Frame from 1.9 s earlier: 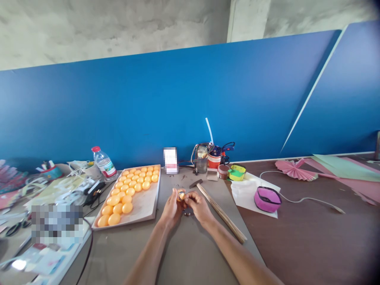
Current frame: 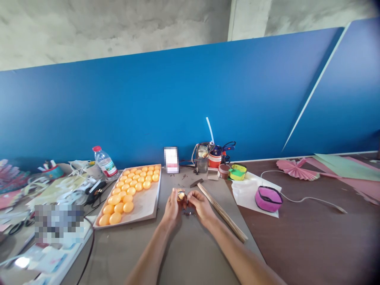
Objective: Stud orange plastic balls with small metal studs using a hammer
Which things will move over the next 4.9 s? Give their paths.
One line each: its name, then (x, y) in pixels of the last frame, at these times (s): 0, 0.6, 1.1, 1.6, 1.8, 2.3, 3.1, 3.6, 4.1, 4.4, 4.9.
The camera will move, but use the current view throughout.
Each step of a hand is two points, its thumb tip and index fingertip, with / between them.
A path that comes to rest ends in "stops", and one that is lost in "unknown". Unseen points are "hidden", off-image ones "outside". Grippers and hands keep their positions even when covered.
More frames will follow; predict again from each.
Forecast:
orange plastic ball with studs: (181, 196) (174, 193) (174, 192) (174, 192) (174, 192) (176, 193) (180, 195) (182, 196) stops
right hand: (187, 196)/(189, 199) (186, 209)/(185, 208) (188, 203)/(187, 203) (188, 204)/(185, 207) (191, 200)/(187, 202) (187, 201)/(185, 204) (188, 196)/(188, 197) (186, 197)/(187, 200) stops

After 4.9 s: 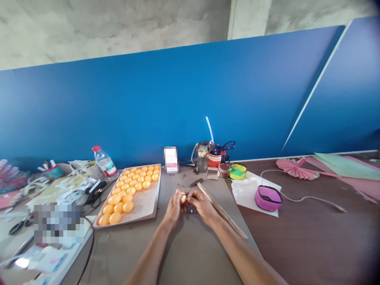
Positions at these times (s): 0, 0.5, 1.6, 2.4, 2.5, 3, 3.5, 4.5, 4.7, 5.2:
orange plastic ball with studs: (183, 198) (182, 198) (177, 195) (173, 193) (171, 192) (169, 192) (167, 191) (170, 190) stops
wooden-handled hammer: (220, 209) (220, 209) (219, 208) (205, 201) (201, 203) (200, 211) (197, 207) (222, 208) stops
right hand: (187, 197)/(190, 200) (186, 196)/(188, 200) (205, 193)/(205, 189) (198, 191)/(194, 191) (194, 194)/(189, 193) (189, 200)/(184, 200) (188, 201)/(183, 198) (205, 197)/(200, 194) (201, 205)/(196, 207) (199, 203)/(194, 204)

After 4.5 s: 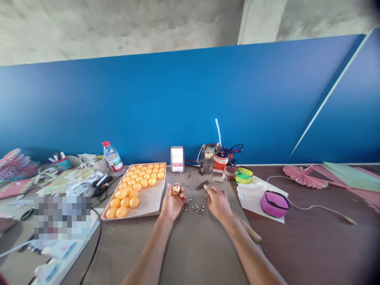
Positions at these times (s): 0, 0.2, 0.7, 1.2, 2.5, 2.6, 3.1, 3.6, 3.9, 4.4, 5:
orange plastic ball with studs: (176, 188) (176, 189) (178, 189) (182, 190) (190, 197) (191, 198) (192, 197) (192, 198) (192, 199) (188, 195) (180, 192)
left hand: (171, 184)/(178, 185) (171, 184)/(179, 186) (173, 184)/(181, 186) (176, 184)/(185, 186) (189, 190)/(196, 193) (189, 190)/(196, 194) (190, 190)/(195, 194) (190, 192)/(194, 194) (192, 194)/(195, 196) (185, 188)/(193, 191) (185, 190)/(185, 189)
right hand: (210, 198)/(205, 195) (206, 206)/(201, 207) (204, 203)/(199, 204) (199, 201)/(198, 200) (195, 196)/(196, 199) (195, 197)/(196, 199) (195, 197)/(197, 199) (194, 197)/(197, 200) (194, 198)/(197, 200) (200, 192)/(201, 194) (209, 194)/(207, 188)

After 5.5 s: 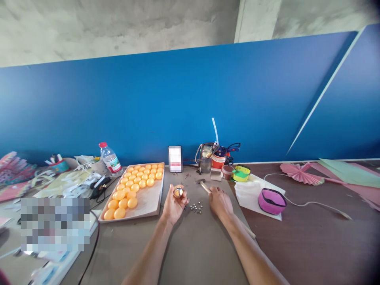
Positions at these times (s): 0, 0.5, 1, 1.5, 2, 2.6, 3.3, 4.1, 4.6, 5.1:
orange plastic ball with studs: (178, 192) (175, 191) (174, 189) (175, 189) (178, 189) (181, 189) (184, 189) (188, 192) stops
wooden-handled hammer: (226, 209) (208, 205) (211, 200) (226, 207) stops
left hand: (173, 185)/(183, 188) (171, 184)/(179, 189) (170, 184)/(177, 186) (171, 184)/(177, 184) (173, 184)/(178, 182) (180, 189)/(181, 179) (182, 189)/(185, 185) (184, 189)/(191, 189) stops
right hand: (212, 194)/(211, 192) (198, 197)/(195, 196) (202, 193)/(199, 190) (213, 194)/(212, 191) (193, 209)/(193, 206) (197, 201)/(194, 202) (197, 191)/(196, 192) (191, 196)/(191, 198) stops

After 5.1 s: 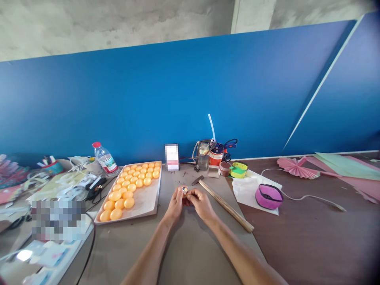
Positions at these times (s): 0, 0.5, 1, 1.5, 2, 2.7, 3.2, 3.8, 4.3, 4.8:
right hand: (187, 195)/(188, 198) (187, 196)/(188, 199) (187, 195)/(190, 199) (187, 194)/(190, 199) (195, 193)/(194, 191) (197, 194)/(193, 196) (193, 190)/(193, 192) (188, 194)/(190, 197) stops

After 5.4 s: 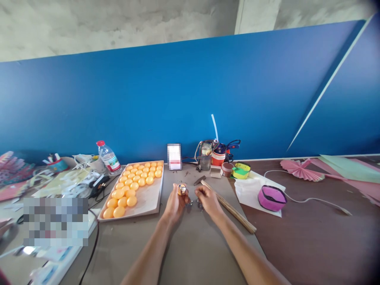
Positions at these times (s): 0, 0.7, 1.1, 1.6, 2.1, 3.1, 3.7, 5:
wooden-handled hammer: (226, 204) (226, 204) (218, 197) (209, 199) (208, 202) (224, 203) stops
left hand: (176, 183)/(186, 187) (178, 185)/(185, 186) (174, 183)/(183, 185) (170, 182)/(178, 187) (170, 182)/(177, 187) (175, 183)/(179, 184) (173, 183)/(181, 185) (178, 183)/(186, 187)
right hand: (195, 191)/(196, 193) (212, 193)/(213, 189) (209, 187)/(208, 187) (200, 194)/(197, 195) (198, 195)/(198, 198) (197, 198)/(196, 194) (195, 200)/(193, 204) (191, 194)/(192, 189)

